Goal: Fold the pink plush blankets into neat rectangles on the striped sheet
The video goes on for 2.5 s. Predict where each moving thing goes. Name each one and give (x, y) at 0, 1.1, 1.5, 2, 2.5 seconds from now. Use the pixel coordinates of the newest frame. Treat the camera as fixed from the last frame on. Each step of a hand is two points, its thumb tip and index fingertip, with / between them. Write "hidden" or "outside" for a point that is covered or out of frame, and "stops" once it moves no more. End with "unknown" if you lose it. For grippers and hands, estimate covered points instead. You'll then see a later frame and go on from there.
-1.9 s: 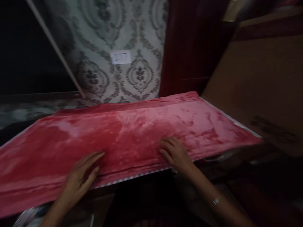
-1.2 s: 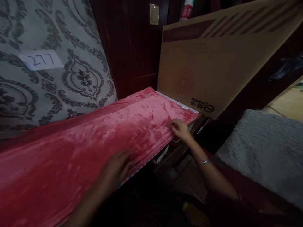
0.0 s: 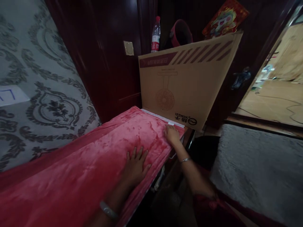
pink plush blanket: (66, 186) (66, 186) (76, 186) (77, 185) (82, 190)
left hand: (149, 165)/(148, 151) (105, 154)/(102, 146) (106, 153)/(102, 145) (103, 153)/(97, 147) (93, 147)/(92, 149)
right hand: (164, 131)/(165, 125) (136, 122)/(135, 119) (140, 116)/(142, 117) (142, 115)/(144, 116) (144, 115)/(146, 117)

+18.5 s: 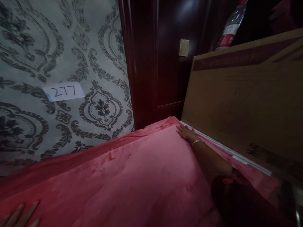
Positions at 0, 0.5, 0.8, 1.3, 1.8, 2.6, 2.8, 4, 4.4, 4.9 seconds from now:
right hand: (176, 129)/(176, 126) (149, 210)/(145, 180) (223, 166)/(221, 156) (145, 214)/(139, 186) outside/(114, 218) (187, 192)/(187, 173) outside/(99, 226) outside/(90, 213) stops

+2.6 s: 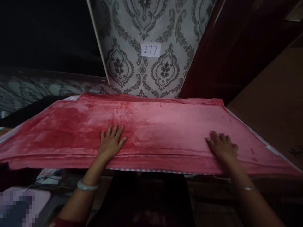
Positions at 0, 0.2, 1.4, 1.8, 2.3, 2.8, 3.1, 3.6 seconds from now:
left hand: (124, 137)/(122, 127) (124, 138)/(122, 127) (124, 133)/(122, 123) (135, 138)/(132, 126) (127, 126)/(127, 119) (107, 120)/(105, 114) stops
right hand: (206, 136)/(210, 131) (156, 134)/(155, 124) (149, 125)/(147, 121) (149, 125)/(147, 121) (149, 125)/(147, 121) (123, 126)/(122, 119) (146, 121)/(146, 115) (217, 126)/(220, 123)

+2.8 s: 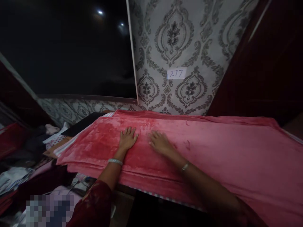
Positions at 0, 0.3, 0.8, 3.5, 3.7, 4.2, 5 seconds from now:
left hand: (137, 135)/(135, 129) (137, 134)/(135, 128) (137, 133)/(134, 127) (113, 123)/(109, 120) (114, 124)/(111, 120) (114, 123)/(112, 120) (179, 128)/(178, 122)
right hand: (151, 142)/(150, 135) (174, 138)/(173, 132) (277, 155)/(283, 152) (159, 131)/(158, 124) (126, 127)/(128, 121) (163, 124)/(165, 120) (220, 126)/(219, 121)

